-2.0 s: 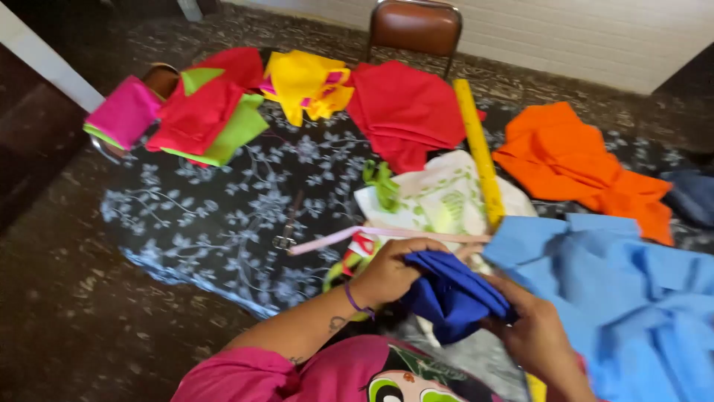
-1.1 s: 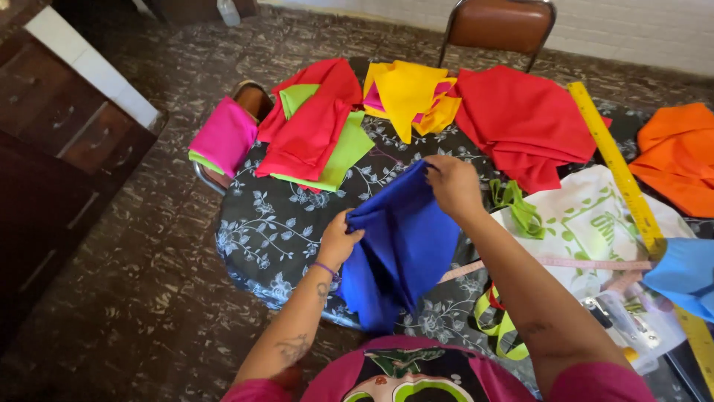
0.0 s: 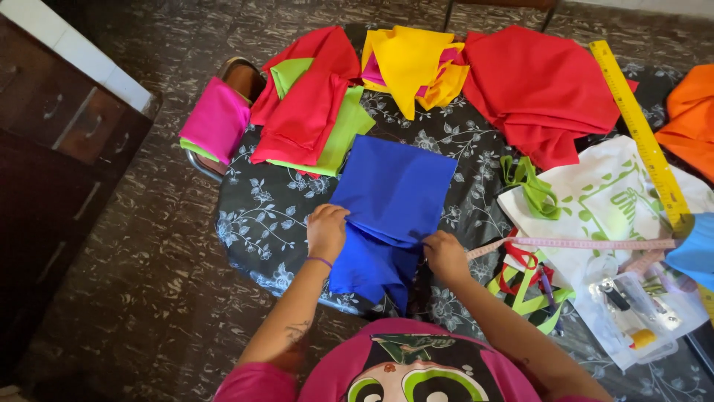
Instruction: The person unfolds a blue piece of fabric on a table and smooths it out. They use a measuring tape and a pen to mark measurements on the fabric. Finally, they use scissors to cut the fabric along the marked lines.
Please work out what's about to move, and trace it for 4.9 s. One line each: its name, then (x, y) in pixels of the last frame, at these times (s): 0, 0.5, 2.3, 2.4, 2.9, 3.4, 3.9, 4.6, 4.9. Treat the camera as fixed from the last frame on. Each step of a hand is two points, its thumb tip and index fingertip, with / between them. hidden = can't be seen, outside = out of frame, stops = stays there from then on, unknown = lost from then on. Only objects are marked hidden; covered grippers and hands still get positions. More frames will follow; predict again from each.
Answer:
royal blue fabric: (388, 218) (379, 215) (421, 151) (416, 168) (400, 195) (396, 202) (392, 211) (393, 208) (383, 209)
left hand: (343, 220)/(348, 214) (403, 227)/(387, 240) outside outside (310, 78)/(300, 68) (280, 250)/(263, 242) (282, 264)/(272, 265) (292, 238)/(285, 238) (258, 179)/(257, 181)
right hand: (425, 248)/(423, 243) (400, 235)/(400, 244) outside (688, 30)/(701, 20) (535, 135)/(544, 113) (487, 295)/(502, 282) (484, 283)/(487, 279) (486, 263)/(493, 266) (537, 196)/(534, 193)

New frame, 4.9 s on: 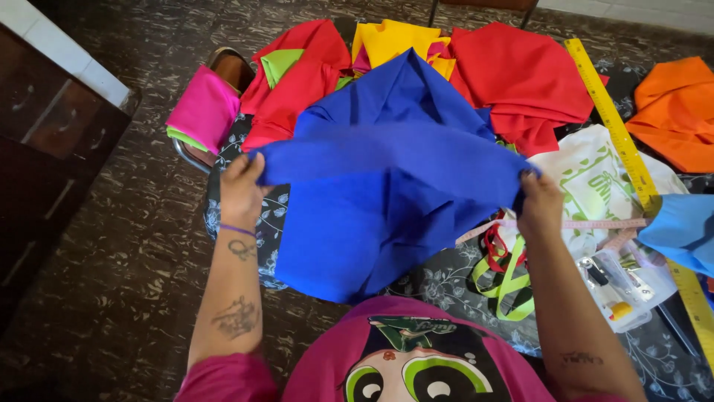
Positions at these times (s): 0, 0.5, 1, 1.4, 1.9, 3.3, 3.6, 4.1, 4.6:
royal blue fabric: (385, 184) (387, 186) (389, 181) (388, 180) (390, 182) (394, 196) stops
left hand: (266, 154)/(264, 158) (282, 245)/(278, 246) (284, 263)/(276, 268) (290, 265)/(281, 269) (296, 266)/(288, 269) (288, 273)/(282, 274) (288, 273)/(283, 275) (289, 275)/(284, 277) (284, 281)/(273, 277)
right hand: (525, 171)/(522, 169) (440, 231)/(452, 229) (430, 239)/(445, 238) (427, 227)/(436, 224) (422, 223)/(436, 212) (481, 299)/(499, 296) (478, 296)/(485, 300) (482, 291)/(491, 296) (498, 295)/(508, 313)

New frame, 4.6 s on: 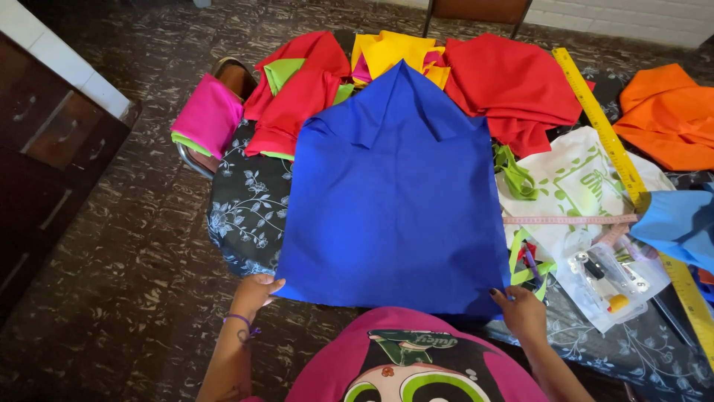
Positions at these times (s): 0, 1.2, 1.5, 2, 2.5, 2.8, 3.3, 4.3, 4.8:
royal blue fabric: (393, 199) (395, 198) (396, 200) (396, 202) (397, 204) (398, 203) (400, 204) (399, 235) (407, 103)
left hand: (285, 281)/(274, 278) (294, 278)/(279, 276) (296, 287)/(281, 285) (294, 289)/(280, 287) (295, 294)/(284, 294) (302, 294)/(291, 294) (298, 283)/(286, 287) (249, 265)/(243, 239) outside
right hand: (494, 291)/(504, 308) (494, 298)/(500, 312) (498, 301)/(502, 314) (500, 300)/(502, 313) (504, 307)/(505, 317) (513, 307)/(512, 317) (512, 303)/(519, 312) (586, 292)/(588, 284) unknown

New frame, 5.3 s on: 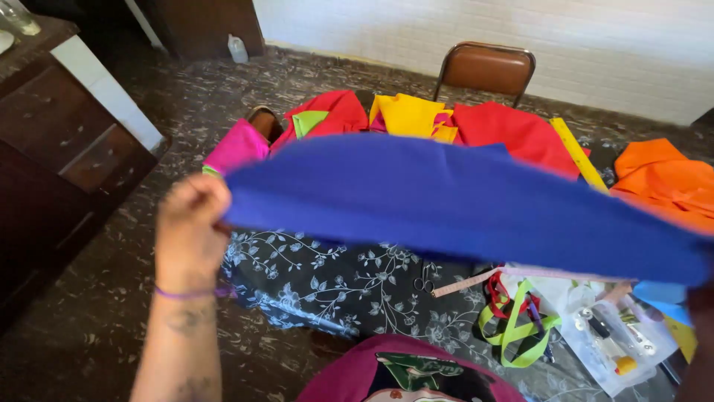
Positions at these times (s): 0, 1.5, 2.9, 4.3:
royal blue fabric: (441, 201) (418, 243) stops
left hand: (233, 196)/(222, 196) (302, 314)/(300, 315) (309, 324)/(301, 323) (310, 325)/(299, 325)
right hand: (698, 265)/(698, 259) (530, 354)/(534, 355) (518, 355)/(525, 359) (518, 357)/(528, 360)

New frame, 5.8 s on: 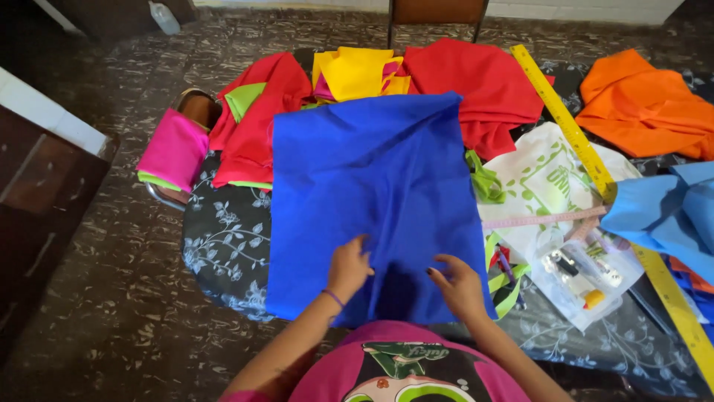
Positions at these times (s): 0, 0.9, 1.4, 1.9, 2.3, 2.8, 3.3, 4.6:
royal blue fabric: (374, 207) (349, 213) (262, 230) (199, 241) (153, 271) (210, 255) (308, 255) (305, 250)
pink measuring tape: (541, 219) (541, 219) (541, 219) (541, 219) (541, 219) (541, 219) (541, 219) (517, 238)
left hand: (369, 253)/(369, 239) (209, 199)/(208, 199) (195, 284)/(221, 226) (223, 314)/(223, 307) outside/(215, 379) (244, 335)/(284, 317) (345, 223)/(342, 220) (417, 241)/(419, 236)
right hand: (431, 272)/(437, 260) (485, 259)/(487, 251) (341, 302)/(329, 289) (326, 396)/(324, 380) outside/(249, 396) (317, 322)/(321, 314) (438, 266)/(442, 264) (417, 254)/(416, 250)

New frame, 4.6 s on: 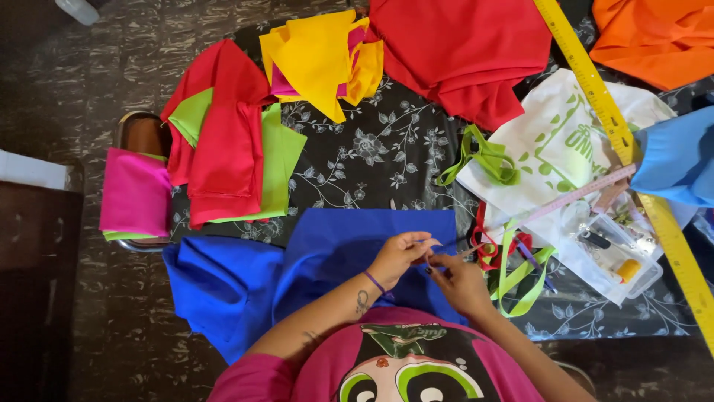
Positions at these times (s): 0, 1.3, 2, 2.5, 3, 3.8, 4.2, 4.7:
pink measuring tape: (535, 212) (514, 200) (375, 220) (386, 203) (148, 345) (285, 258) (303, 235) (304, 228)
left hand: (428, 244)/(429, 235) (461, 233)/(457, 233) unknown
right hand: (432, 267)/(430, 261) (517, 200)/(522, 204) (694, 156)/(704, 144) outside (312, 263)/(308, 253) (420, 251)/(424, 246) (442, 224)/(450, 220) (445, 220)/(455, 218)

